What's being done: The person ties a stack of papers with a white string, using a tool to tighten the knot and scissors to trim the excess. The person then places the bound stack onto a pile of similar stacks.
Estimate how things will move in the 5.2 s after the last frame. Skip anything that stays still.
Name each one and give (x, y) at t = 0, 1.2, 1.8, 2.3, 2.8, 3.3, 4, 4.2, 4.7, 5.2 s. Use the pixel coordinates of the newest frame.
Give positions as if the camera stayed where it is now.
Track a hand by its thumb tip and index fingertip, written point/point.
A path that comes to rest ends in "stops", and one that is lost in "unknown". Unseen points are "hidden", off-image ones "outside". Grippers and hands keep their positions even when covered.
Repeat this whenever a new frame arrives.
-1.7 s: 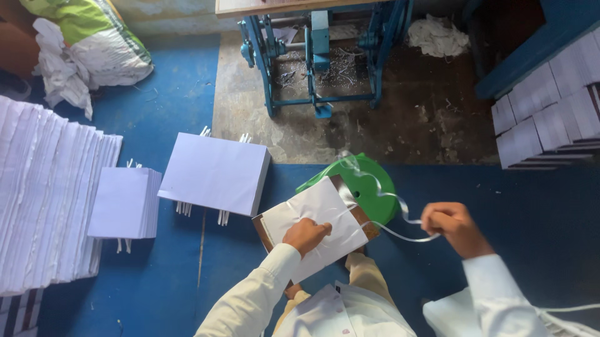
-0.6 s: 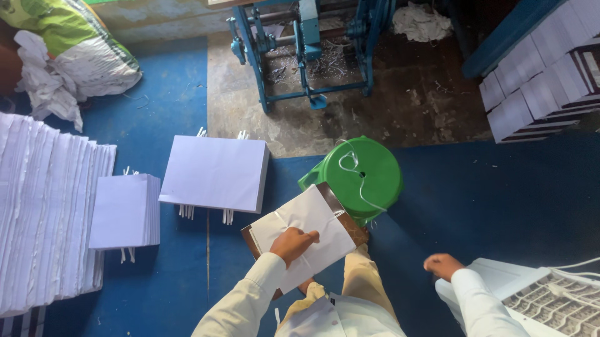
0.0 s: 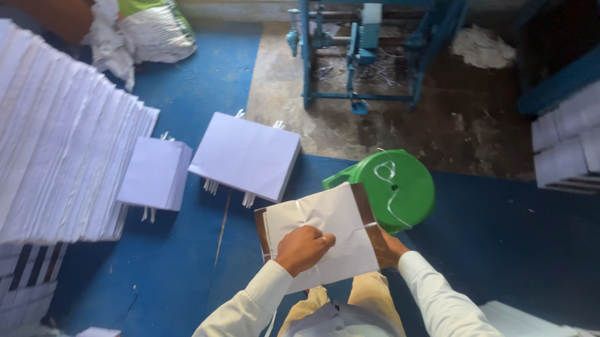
tied bundle of brown notebooks with white top sheet: (321, 236) (167, 214) (61, 226) outside outside outside outside outside outside outside
left hand: (331, 241)/(322, 253) (102, 217)/(103, 237) outside outside outside outside outside outside outside outside
right hand: (372, 223)/(361, 232) (229, 181)/(226, 188) (134, 181)/(137, 188) (57, 213)/(64, 217) outside outside outside outside outside outside

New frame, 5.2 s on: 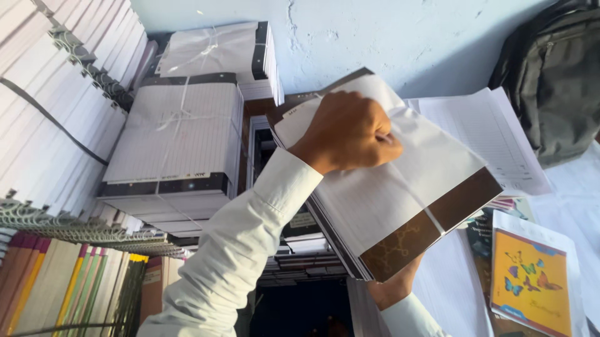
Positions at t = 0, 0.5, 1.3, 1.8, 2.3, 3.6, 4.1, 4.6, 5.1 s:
tied bundle of brown notebooks with white top sheet: (382, 176) (371, 186) (369, 191) (369, 194) (372, 186) (379, 187) (385, 177) (391, 123) (339, 59)
left hand: (391, 139)/(361, 149) (375, 163)/(350, 172) (373, 166)/(371, 140) (369, 142)/(352, 119) (270, 207)/(268, 210) (365, 249)/(381, 247) (368, 245)/(378, 246) (365, 218)/(369, 223) (325, 142)/(329, 144)
right hand: (375, 243)/(395, 223) (412, 243)/(381, 232) (398, 170)/(393, 136) (373, 170)/(353, 135) (347, 165)/(343, 161) (340, 177)/(339, 169) (344, 156)/(355, 154) (358, 80)/(372, 91) (307, 19)/(326, 23)

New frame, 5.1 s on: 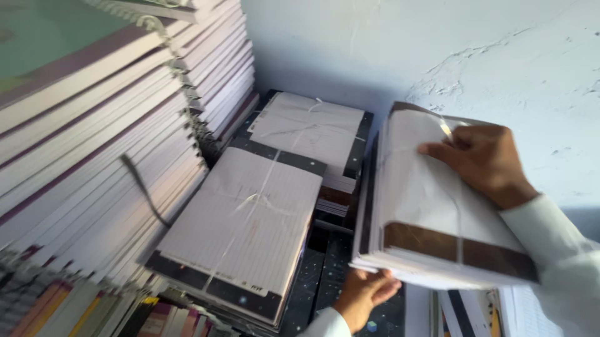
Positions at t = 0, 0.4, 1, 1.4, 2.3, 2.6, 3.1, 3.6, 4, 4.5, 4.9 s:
tied bundle of brown notebooks with white top sheet: (442, 195) (411, 187) (410, 187) (411, 189) (411, 179) (413, 178) (416, 181) stops
left hand: (390, 270)/(390, 265) (371, 253)/(365, 272) (371, 255)/(364, 273) (367, 235)/(342, 212) (370, 208)/(357, 180) (387, 227)/(358, 181) (394, 228)/(360, 178) (394, 228)/(360, 184) (382, 227)/(358, 183) (385, 224)/(357, 183) (383, 230)/(360, 186)
right hand: (426, 149)/(445, 159) (390, 147)/(416, 159) (377, 145)/(383, 118) (374, 145)/(382, 121) (444, 174)/(465, 162) (439, 178)/(464, 163) (502, 192)/(456, 179) (507, 198)/(451, 182) (516, 208)/(455, 187) (508, 213)/(450, 187) (497, 211)/(455, 188)

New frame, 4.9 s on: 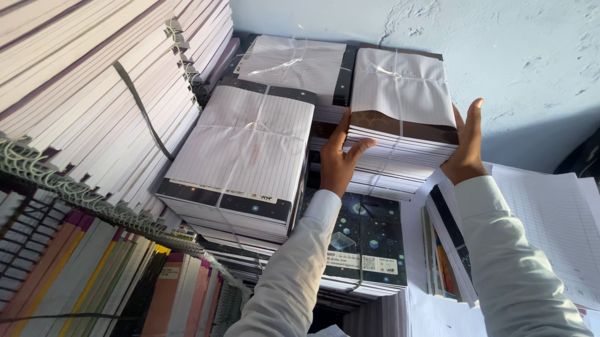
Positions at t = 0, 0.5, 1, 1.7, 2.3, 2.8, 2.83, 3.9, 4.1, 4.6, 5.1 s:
left hand: (376, 142)/(350, 108) (358, 118)/(354, 97) (338, 171)/(334, 166) (358, 201)/(359, 184) (349, 194)/(349, 190) (349, 191)/(334, 176) (350, 192)/(335, 177) (359, 189)/(337, 177) (356, 187)/(337, 176) (349, 114)/(345, 102) (361, 115)/(351, 97)
right hand: (477, 103)/(439, 99) (442, 117)/(438, 97) (419, 168)/(423, 157) (429, 159)/(410, 158) (438, 169)/(411, 169) (432, 171)/(414, 167) (433, 171)/(414, 167) (407, 188)/(411, 178) (407, 179)/(412, 169) (502, 108)/(448, 105) (442, 110)/(452, 99)

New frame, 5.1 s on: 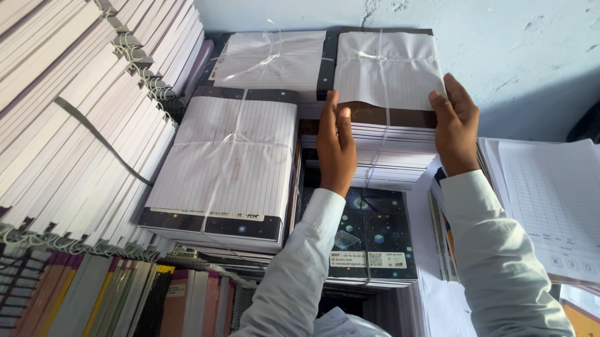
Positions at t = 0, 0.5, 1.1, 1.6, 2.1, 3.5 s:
left hand: (346, 112)/(334, 92) (351, 140)/(335, 116) (357, 160)/(330, 133) (366, 235)/(352, 205) (370, 276)/(351, 231) (347, 285)/(343, 231)
right hand: (436, 95)/(445, 79) (456, 129)/(437, 118) (411, 164)/(423, 141) (388, 227)/(412, 197) (390, 268)/(399, 241) (391, 274)/(417, 262)

